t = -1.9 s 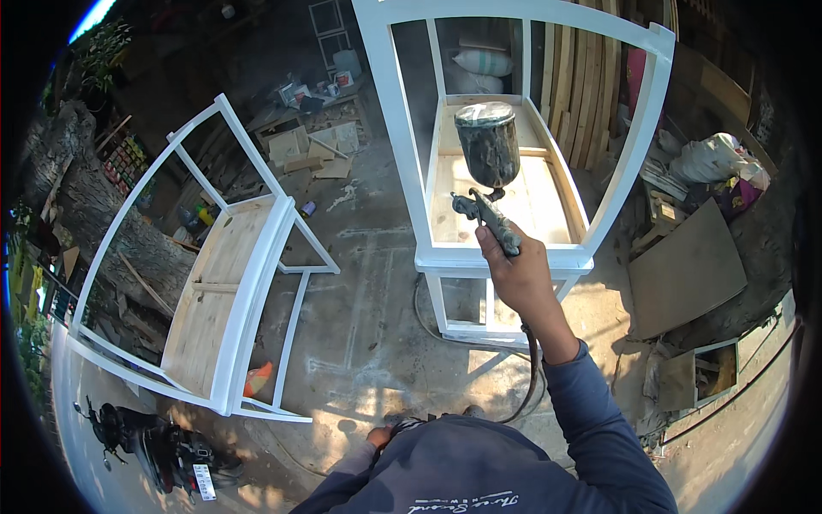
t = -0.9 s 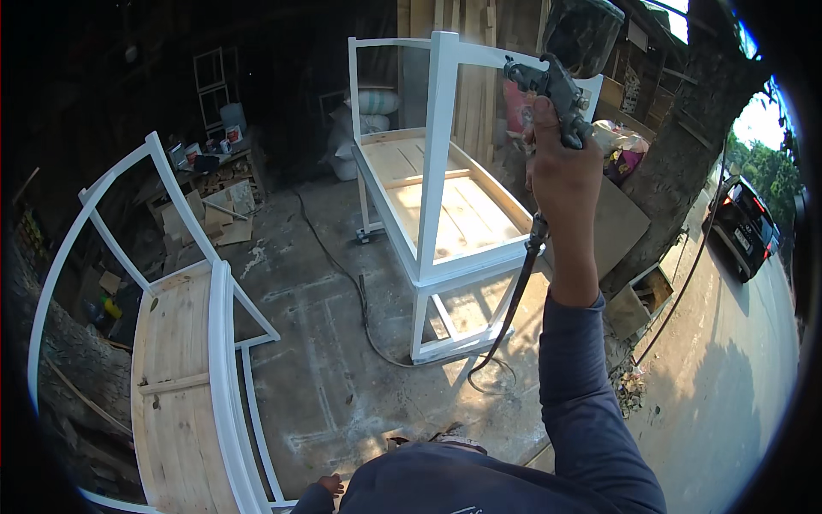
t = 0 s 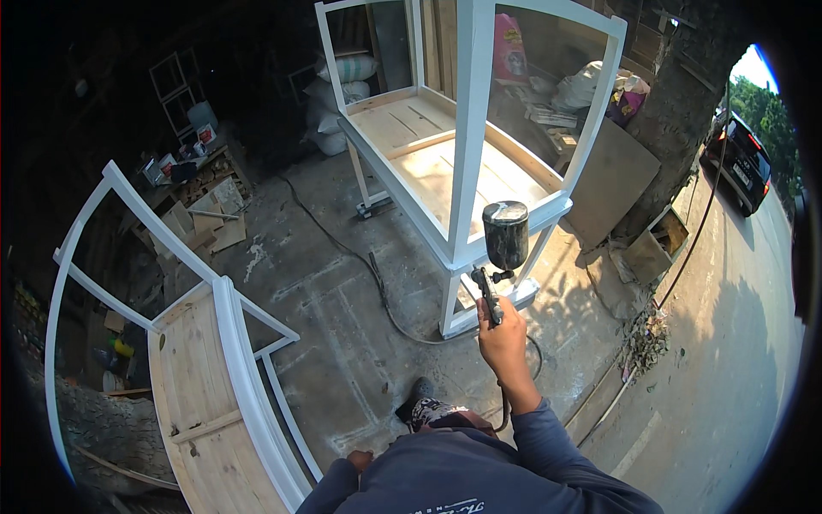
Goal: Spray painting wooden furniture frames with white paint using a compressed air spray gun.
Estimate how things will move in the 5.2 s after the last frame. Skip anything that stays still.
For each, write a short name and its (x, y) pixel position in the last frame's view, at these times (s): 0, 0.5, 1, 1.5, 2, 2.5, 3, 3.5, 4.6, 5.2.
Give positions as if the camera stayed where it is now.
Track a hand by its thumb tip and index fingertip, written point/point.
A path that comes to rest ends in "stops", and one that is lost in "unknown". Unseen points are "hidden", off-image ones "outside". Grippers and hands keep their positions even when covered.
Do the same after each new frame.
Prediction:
spray gun with paint cup and air hose: (498, 263) (469, 296) (440, 218) outside (351, 55) (379, 214) (373, 183) (364, 256) (298, 160) (318, 162)
left hand: (374, 452)/(372, 459) (329, 363)/(328, 370) (335, 293)/(332, 299) (339, 292)/(338, 293) (354, 238)/(356, 238) (337, 218)/(337, 218) (356, 221)/(357, 226) (338, 220)/(341, 223) (301, 148)/(296, 160) (315, 162)/(311, 176)
right hand: (481, 304)/(491, 305) (443, 326)/(452, 326) (391, 236)/(402, 247) outside (350, 70)/(359, 101) (369, 204)/(368, 221) (354, 181)/(357, 194) (354, 241)/(354, 252) (283, 160)/(281, 166) (301, 167)/(302, 176)

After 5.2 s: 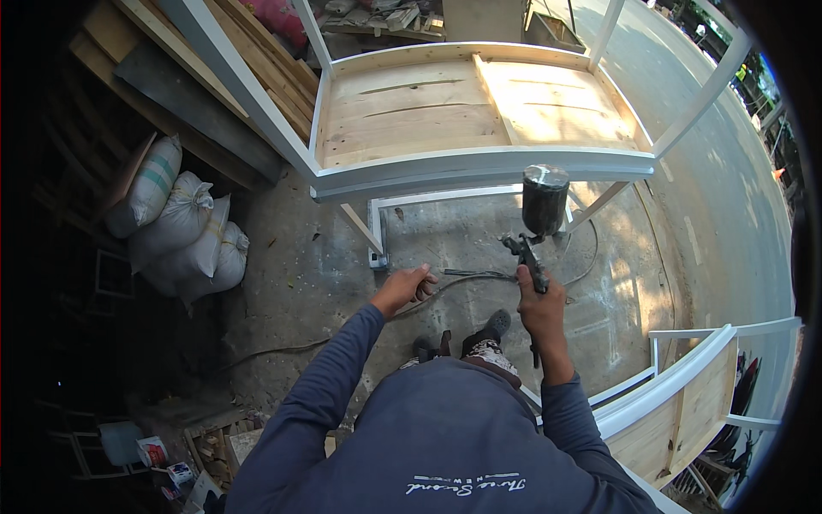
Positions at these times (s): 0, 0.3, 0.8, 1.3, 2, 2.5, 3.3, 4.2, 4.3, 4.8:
spray gun with paint cup and air hose: (534, 234) (565, 193) (352, 194) (552, 185) (699, 196) (566, 200) (443, 190) (669, 207) (624, 197) (462, 206)
left hand: (425, 264)/(434, 284) (377, 399)/(371, 402) (362, 403)/(368, 407) (378, 386)/(379, 395) (425, 344)/(426, 352) (377, 377)/(375, 381) (353, 419)/(352, 424) (525, 254)/(524, 247) (543, 230)/(543, 215) (393, 242)/(409, 229)
right hand: (521, 272)/(525, 278) (545, 213)/(543, 231) (352, 230)/(362, 233) (544, 214)/(547, 219) (687, 202)/(683, 213) (549, 225)/(549, 235) (435, 229)/(443, 230) (665, 228)/(648, 243) (630, 226)/(611, 239) (493, 260)/(470, 267)

